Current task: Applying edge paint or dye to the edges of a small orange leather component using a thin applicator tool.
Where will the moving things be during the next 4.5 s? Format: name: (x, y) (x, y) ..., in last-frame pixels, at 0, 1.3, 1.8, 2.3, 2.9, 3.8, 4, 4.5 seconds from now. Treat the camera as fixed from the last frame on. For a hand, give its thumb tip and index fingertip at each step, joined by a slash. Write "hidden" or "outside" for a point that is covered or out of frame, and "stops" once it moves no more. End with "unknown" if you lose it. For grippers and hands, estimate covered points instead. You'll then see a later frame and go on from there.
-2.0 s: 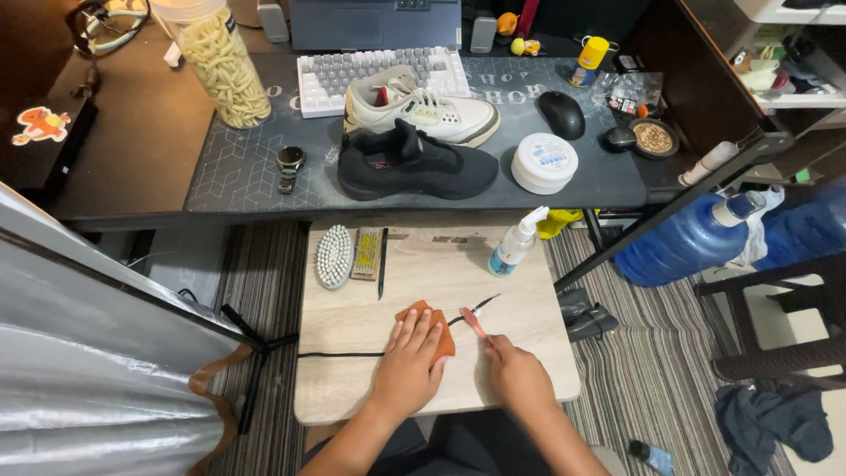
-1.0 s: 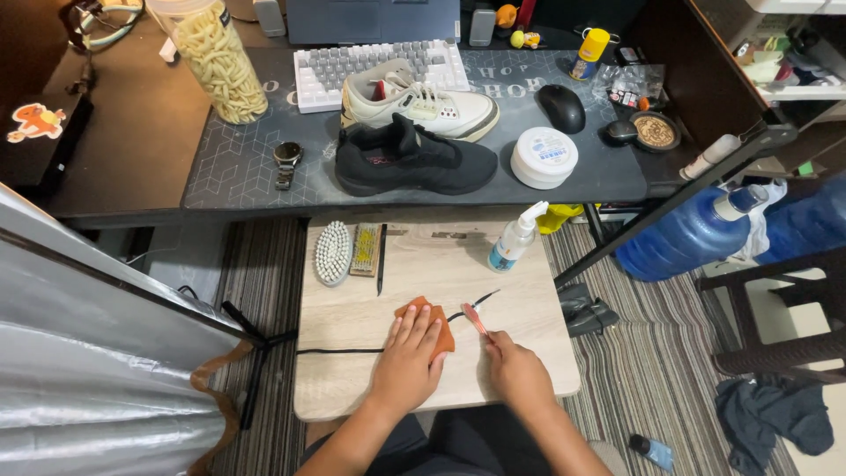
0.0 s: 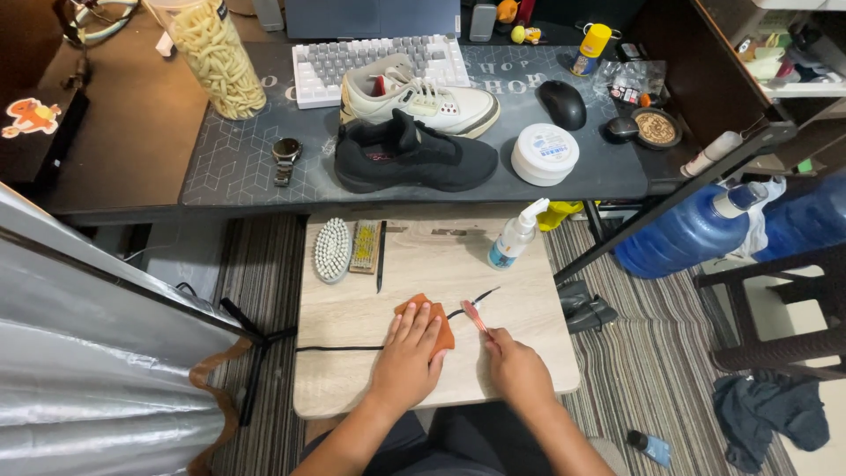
pink toothbrush: (477, 319) (461, 327) (464, 326) (465, 326) (465, 326) (475, 320) (460, 329) (460, 329)
right hand: (489, 344)/(490, 336) (475, 352)/(473, 342) (476, 350)/(477, 341) (476, 351)/(478, 341) (479, 352)/(478, 341) (484, 341)/(486, 338) (472, 353)/(472, 343) (474, 353)/(471, 343)

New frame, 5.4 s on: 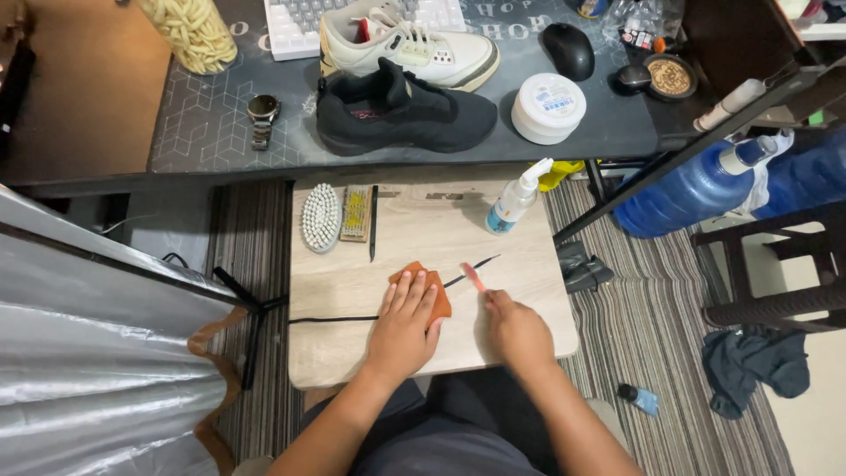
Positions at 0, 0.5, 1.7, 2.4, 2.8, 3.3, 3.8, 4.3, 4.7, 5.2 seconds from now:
pink toothbrush: (477, 282) (464, 292) (467, 290) (460, 295) (480, 285) (464, 295) (457, 296) (473, 285) (471, 289) (459, 293)
right hand: (492, 306)/(491, 298) (477, 316)/(476, 306) (484, 313)/(481, 303) (475, 320)/(472, 312) (493, 307)/(494, 304) (479, 315)/(478, 312) (471, 318)/(467, 310) (490, 311)/(489, 306) (487, 311)/(486, 304) (474, 314)/(472, 305)

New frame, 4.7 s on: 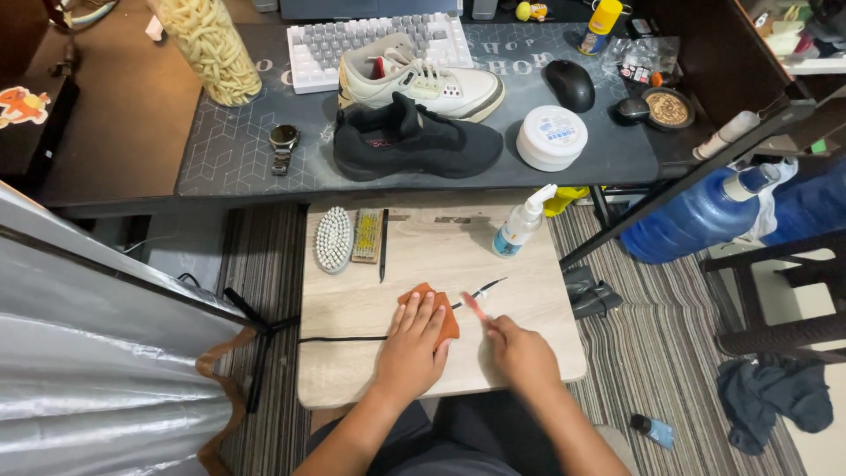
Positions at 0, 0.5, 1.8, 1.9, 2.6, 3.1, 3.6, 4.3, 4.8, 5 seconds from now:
right hand: (494, 333)/(493, 327) (481, 335)/(479, 327) (479, 341)/(475, 331) (479, 339)/(481, 332) (476, 341)/(479, 338) (493, 335)/(494, 330) (501, 332)/(503, 326) (499, 336)/(500, 330) (479, 342)/(482, 339) (497, 335)/(501, 334)

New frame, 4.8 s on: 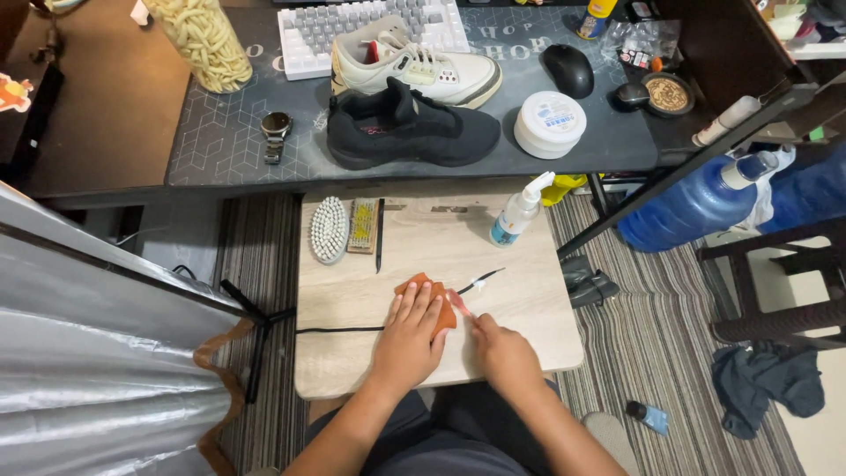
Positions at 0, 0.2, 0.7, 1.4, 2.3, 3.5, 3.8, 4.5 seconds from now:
pink toothbrush: (464, 308) (481, 298) (465, 308) (460, 310) (485, 297) (463, 306) (480, 297) (475, 298)
right hand: (476, 332)/(479, 329) (494, 324)/(498, 323) (478, 332)/(484, 332) (474, 332)/(477, 327) (495, 317)/(500, 318) (472, 327)/(475, 327) (492, 322)/(494, 319) (488, 324)/(490, 319)

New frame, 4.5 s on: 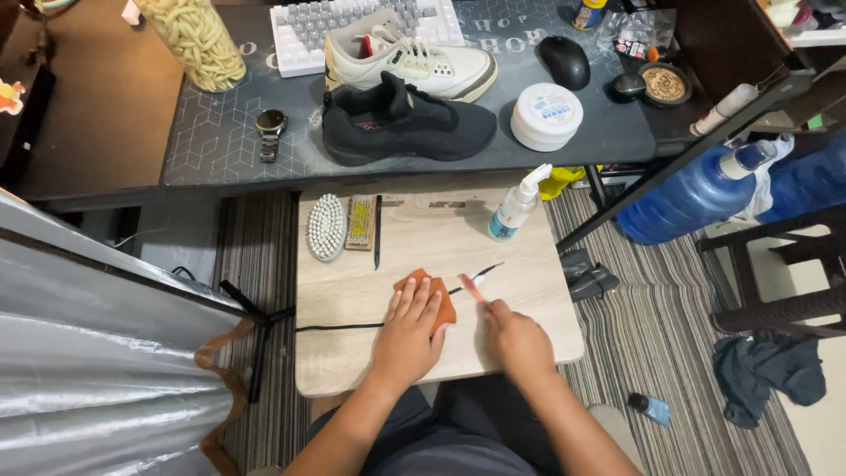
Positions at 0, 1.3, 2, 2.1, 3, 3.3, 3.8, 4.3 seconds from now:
pink toothbrush: (475, 292) (463, 305) (463, 305) (465, 304) (479, 296) (487, 294) (478, 296) (464, 304)
right hand: (488, 318)/(490, 313) (475, 329)/(479, 328) (474, 329)/(475, 327) (477, 327)/(480, 324) (492, 320)/(490, 317) (500, 318)/(499, 313) (492, 321)/(492, 315) (476, 325)/(476, 322)

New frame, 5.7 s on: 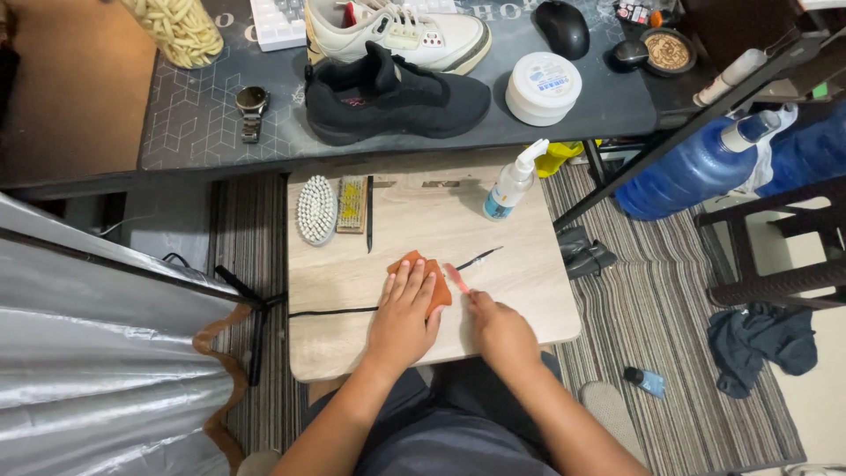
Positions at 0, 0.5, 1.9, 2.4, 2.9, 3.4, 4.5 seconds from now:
pink toothbrush: (461, 283) (457, 286) (459, 286) (484, 270) (478, 274) (458, 286) (485, 272)
right hand: (474, 308)/(474, 298) (468, 309)/(471, 302) (469, 309)/(472, 301) (495, 296)/(498, 287) (490, 298)/(493, 291) (469, 309)/(470, 303) (499, 296)/(501, 291)

